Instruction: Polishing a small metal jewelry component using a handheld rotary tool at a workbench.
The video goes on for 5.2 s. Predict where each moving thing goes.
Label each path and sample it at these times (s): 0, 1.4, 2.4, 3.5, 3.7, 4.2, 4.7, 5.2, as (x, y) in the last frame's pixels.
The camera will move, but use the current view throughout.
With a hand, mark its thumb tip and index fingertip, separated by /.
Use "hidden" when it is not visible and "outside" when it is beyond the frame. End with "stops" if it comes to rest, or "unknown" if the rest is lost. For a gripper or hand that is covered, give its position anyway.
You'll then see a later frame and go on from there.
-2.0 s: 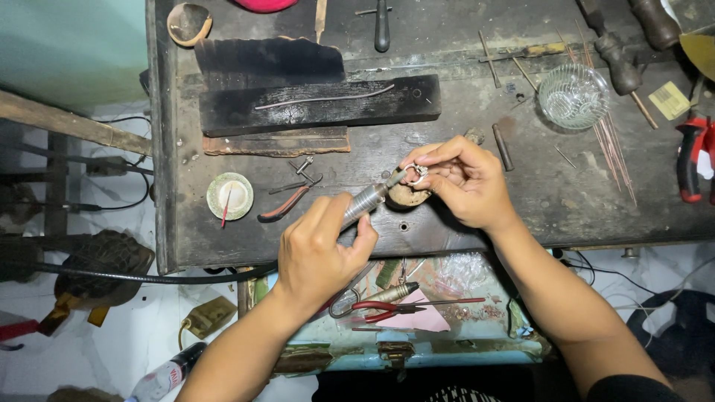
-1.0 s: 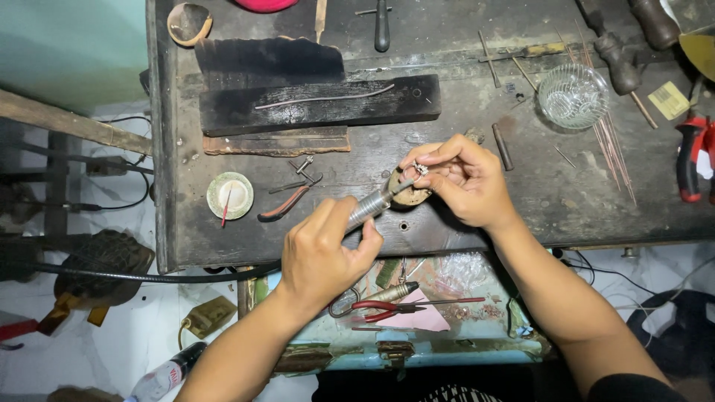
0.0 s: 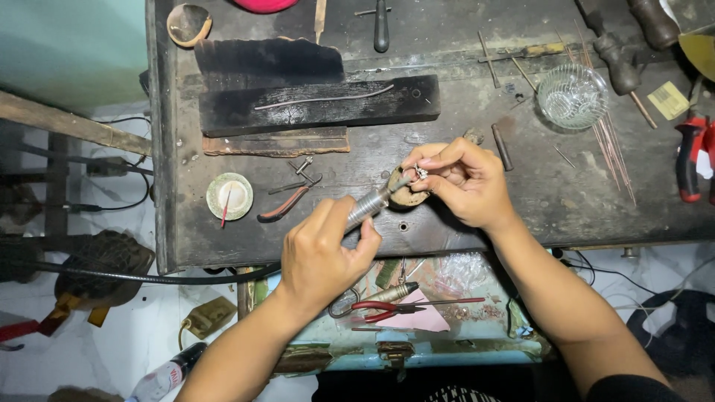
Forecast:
right hand: (419, 179)/(425, 166) (412, 179)/(414, 156) stops

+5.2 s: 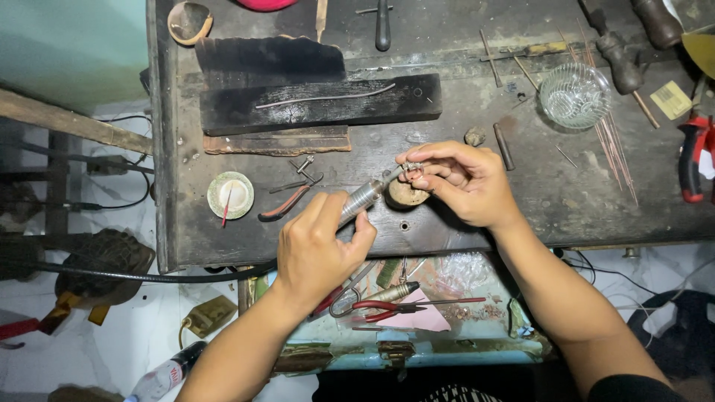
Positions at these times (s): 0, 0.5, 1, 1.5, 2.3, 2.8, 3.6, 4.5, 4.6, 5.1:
left hand: (360, 216)/(352, 204) (361, 218)/(352, 205) (362, 216)/(354, 206) (363, 218)/(355, 206) (365, 218)/(356, 206) (365, 216)/(356, 204) (366, 217)/(357, 205) (363, 218)/(354, 205) (361, 217)/(351, 205) (348, 204)/(339, 194)

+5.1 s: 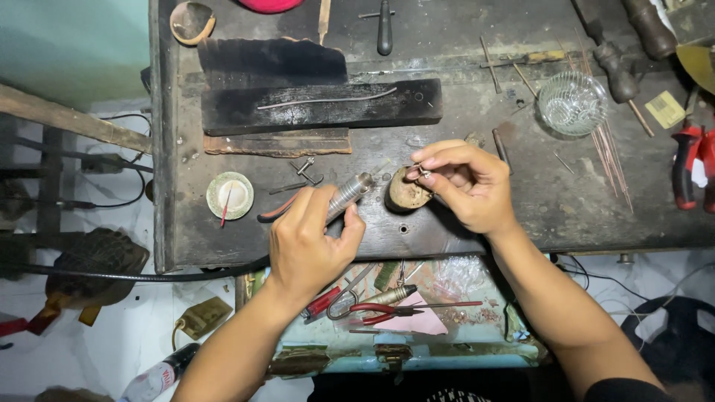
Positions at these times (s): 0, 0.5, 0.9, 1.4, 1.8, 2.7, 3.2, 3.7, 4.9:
silver rotary tool handpiece with black flexible shaft: (344, 197) (349, 192) (350, 190) (356, 194) (359, 195) (374, 202) (361, 193) (362, 196) (378, 200)
left hand: (349, 206)/(340, 195) (359, 199)/(344, 188) (361, 198)/(346, 186) (364, 204)/(355, 184) (366, 207)/(356, 185) (378, 217)/(367, 192) (367, 207)/(355, 183) (368, 210)/(358, 186) (378, 216)/(372, 193)

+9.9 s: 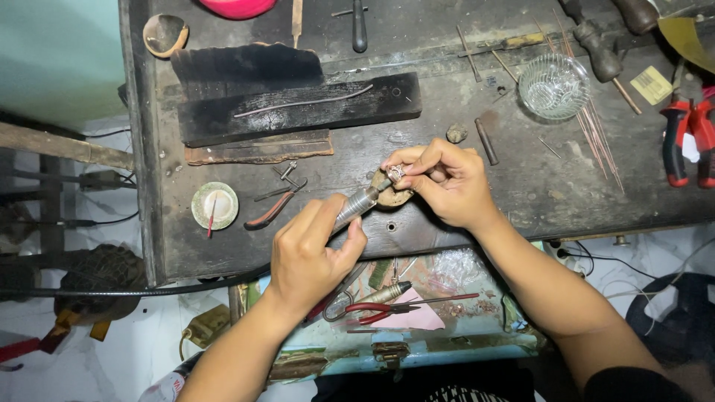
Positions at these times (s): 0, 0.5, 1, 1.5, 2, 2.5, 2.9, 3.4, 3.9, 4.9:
silver rotary tool handpiece with black flexible shaft: (353, 207) (353, 207) (347, 207) (337, 203) (333, 204) (340, 206) (349, 207) (354, 206) (356, 207) (459, 203)
small ornate silver ring: (394, 173) (395, 174) (396, 173) (398, 172) (400, 157) (397, 165) (396, 172) (394, 173) (398, 174) (558, 191)
left hand: (352, 220)/(346, 204) (352, 222)/(346, 207) (350, 220)/(342, 205) (341, 214)/(334, 200) (337, 213)/(330, 199) (344, 216)/(337, 202) (352, 218)/(345, 203) (355, 218)/(348, 202) (361, 219)/(354, 202) (453, 219)/(448, 196)
right hand: (388, 176)/(403, 176) (391, 176)/(405, 177) (392, 178)/(407, 177) (397, 176)/(412, 163) (404, 164)/(406, 144) (404, 171)/(413, 158) (398, 176)/(408, 169) (395, 180)/(407, 176) (398, 182)/(410, 176) (556, 195)/(570, 191)

